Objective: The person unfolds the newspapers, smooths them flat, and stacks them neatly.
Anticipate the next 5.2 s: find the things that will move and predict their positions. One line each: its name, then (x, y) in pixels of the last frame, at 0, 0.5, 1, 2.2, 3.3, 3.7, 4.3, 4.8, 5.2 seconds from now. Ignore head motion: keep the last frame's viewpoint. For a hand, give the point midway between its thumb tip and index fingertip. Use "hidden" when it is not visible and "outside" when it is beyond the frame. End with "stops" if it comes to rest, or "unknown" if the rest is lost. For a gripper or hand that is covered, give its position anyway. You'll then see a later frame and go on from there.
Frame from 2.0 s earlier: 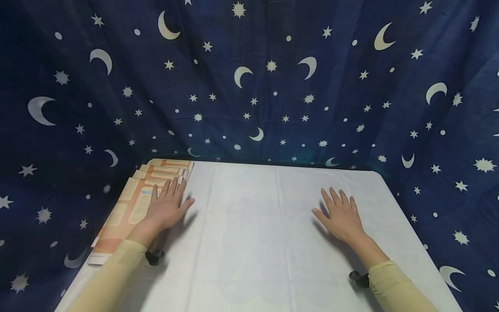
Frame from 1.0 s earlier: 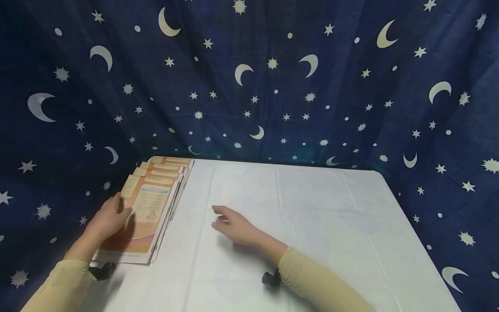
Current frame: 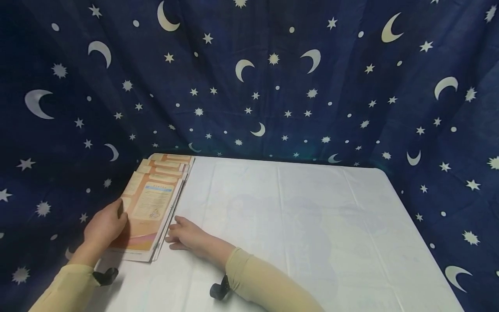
newspaper with orange back page: (141, 215) (143, 214) (144, 213) (231, 191) (290, 207) stops
left hand: (119, 209) (120, 201) (122, 207) (208, 191) (268, 200) (269, 202) (270, 214) unknown
right hand: (170, 226) (167, 228) (173, 224) (257, 192) (316, 207) (318, 209) (318, 209) (316, 211) (314, 212)

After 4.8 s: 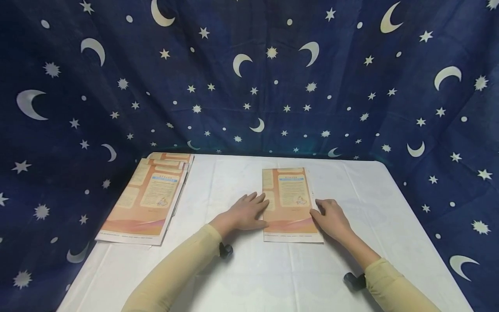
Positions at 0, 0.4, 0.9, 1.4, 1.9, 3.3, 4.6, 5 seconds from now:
newspaper with orange back page: (289, 205) (289, 204) (287, 202) (285, 196) (278, 199) (263, 204) stops
right hand: (317, 206) (315, 207) (312, 201) (300, 204) (273, 194) (307, 208) unknown

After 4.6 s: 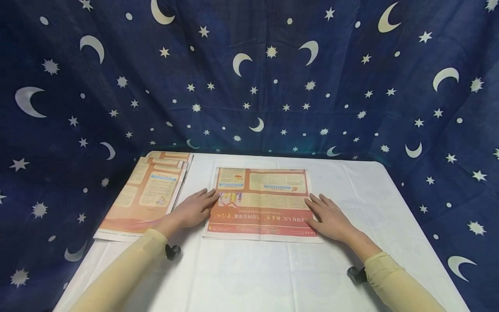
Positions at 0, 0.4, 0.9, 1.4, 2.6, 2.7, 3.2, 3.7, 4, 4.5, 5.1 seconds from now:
newspaper with orange back page: (261, 204) (261, 203) (262, 202) (265, 199) (267, 189) (267, 190) (269, 200) (269, 203) (269, 208) (271, 212) (274, 214)
left hand: (216, 202) (213, 203) (217, 200) (220, 187) (221, 161) (222, 160) (220, 159) (222, 172) (221, 176) (222, 181) (227, 185)

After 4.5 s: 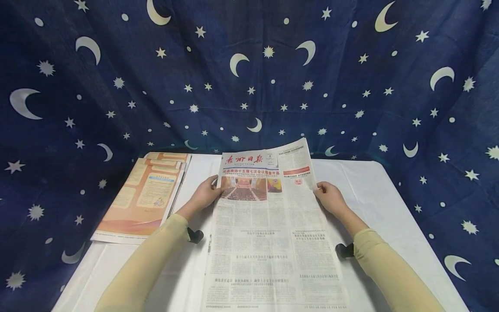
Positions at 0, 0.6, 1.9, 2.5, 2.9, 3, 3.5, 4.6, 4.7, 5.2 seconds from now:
newspaper with orange back page: (270, 212) (272, 215) (275, 217) (275, 217) (274, 216) (274, 216) (274, 216) (271, 223) (272, 226) (271, 230)
right hand: (317, 189) (322, 193) (324, 191) (328, 197) (326, 198) (325, 198) (323, 197) (316, 199) (314, 199) (311, 198)

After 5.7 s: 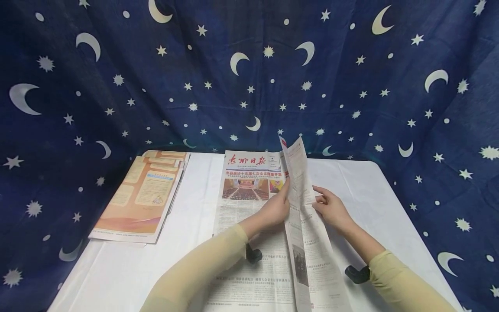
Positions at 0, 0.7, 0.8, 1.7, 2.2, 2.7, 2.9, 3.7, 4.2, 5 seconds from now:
newspaper with orange back page: (281, 225) (281, 219) (281, 219) (285, 219) (288, 218) (291, 219) (291, 219) (292, 219) (291, 220) (295, 219)
left hand: (290, 187) (256, 170) (248, 167) (199, 177) (192, 183) (190, 186) (189, 187) (190, 190) stops
right hand: (316, 195) (339, 196) (343, 197) (386, 204) (406, 206) (412, 205) (412, 205) (407, 219) (410, 228) (410, 227)

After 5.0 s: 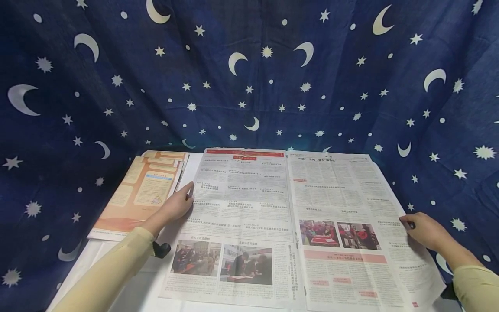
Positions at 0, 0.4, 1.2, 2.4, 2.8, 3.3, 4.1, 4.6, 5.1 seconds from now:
newspaper with orange back page: (137, 198) (137, 198) (137, 198) (137, 198) (137, 198) (140, 200) (141, 199) (150, 190) (187, 179)
left hand: (192, 191) (190, 193) (190, 194) (127, 194) (114, 202) (115, 207) (109, 201) (123, 187) (161, 179)
right hand: (409, 226) (411, 228) (391, 205) (232, 214) (195, 221) (178, 218) (176, 219) (180, 210) (210, 190)

